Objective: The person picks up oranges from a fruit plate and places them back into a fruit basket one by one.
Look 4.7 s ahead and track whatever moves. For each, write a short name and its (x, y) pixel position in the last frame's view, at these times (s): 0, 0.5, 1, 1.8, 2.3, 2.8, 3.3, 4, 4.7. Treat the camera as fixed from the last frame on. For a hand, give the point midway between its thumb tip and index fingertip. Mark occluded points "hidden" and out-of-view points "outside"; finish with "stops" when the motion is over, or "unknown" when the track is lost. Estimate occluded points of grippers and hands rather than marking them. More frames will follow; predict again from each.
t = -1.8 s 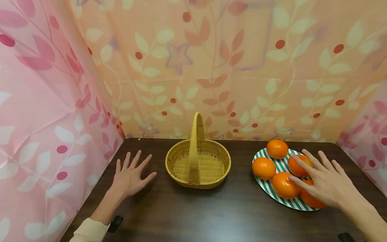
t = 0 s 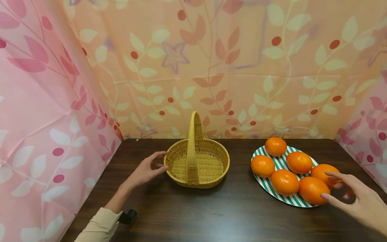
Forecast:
orange: (314, 191) (314, 191) (314, 191) (322, 180) (295, 165) stops
right hand: (325, 186) (319, 197) (320, 197) (329, 184) (328, 172) (326, 180) (314, 182) (288, 185) (285, 186)

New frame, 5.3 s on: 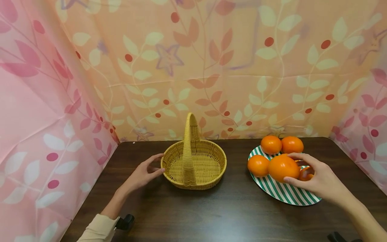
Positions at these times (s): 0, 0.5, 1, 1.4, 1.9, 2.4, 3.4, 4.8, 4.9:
orange: (284, 169) (274, 161) (247, 154) (234, 151) (213, 154) (204, 162) (186, 172) stops
right hand: (288, 169) (279, 160) (251, 153) (237, 150) (215, 154) (205, 162) (224, 157) (262, 162) (262, 162)

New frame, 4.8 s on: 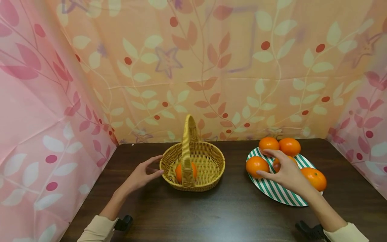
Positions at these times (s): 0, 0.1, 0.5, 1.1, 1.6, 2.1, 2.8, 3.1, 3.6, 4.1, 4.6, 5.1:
orange: (258, 167) (258, 167) (258, 167) (257, 167) (257, 165) (257, 164) (247, 160) (242, 157) (229, 153) (215, 156) (208, 163) (208, 167)
right hand: (260, 162) (260, 163) (260, 165) (257, 167) (257, 165) (259, 165) (250, 160) (245, 157) (232, 154) (217, 156) (209, 164) (210, 164)

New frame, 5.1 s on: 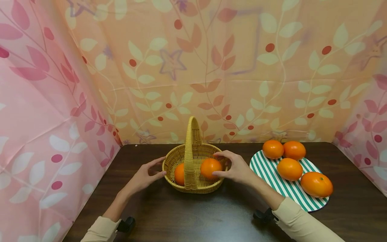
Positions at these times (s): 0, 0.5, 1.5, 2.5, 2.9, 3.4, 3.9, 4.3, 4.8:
orange with green stem: (317, 185) (317, 185) (317, 185) (317, 185) (317, 185) (317, 184) (323, 181) (320, 173) (307, 163)
right hand: (213, 166) (228, 163) (266, 157) (316, 165) (324, 172) (321, 180) (326, 179) (325, 172) (311, 163)

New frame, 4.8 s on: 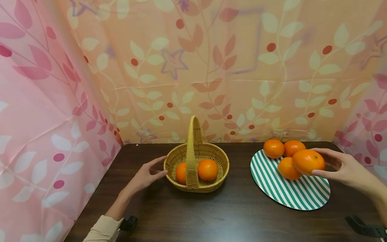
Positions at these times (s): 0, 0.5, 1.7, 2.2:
orange with green stem: (308, 162) (288, 155) (229, 151) (220, 149)
right hand: (312, 162) (291, 155) (230, 150) (222, 148)

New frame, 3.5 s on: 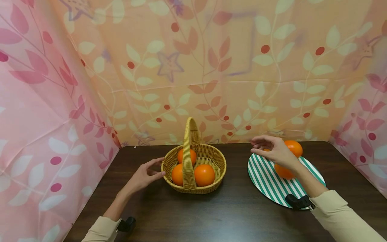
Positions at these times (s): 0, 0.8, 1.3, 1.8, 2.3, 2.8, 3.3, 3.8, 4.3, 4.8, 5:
orange: (285, 169) (285, 169) (285, 169) (287, 168) (288, 166) (281, 156) (267, 149) (253, 147) (235, 146) (222, 148) (217, 150)
right hand: (253, 147) (289, 157) (294, 163) (291, 166) (290, 165) (283, 155) (269, 149) (255, 146) (237, 145) (223, 148) (218, 150)

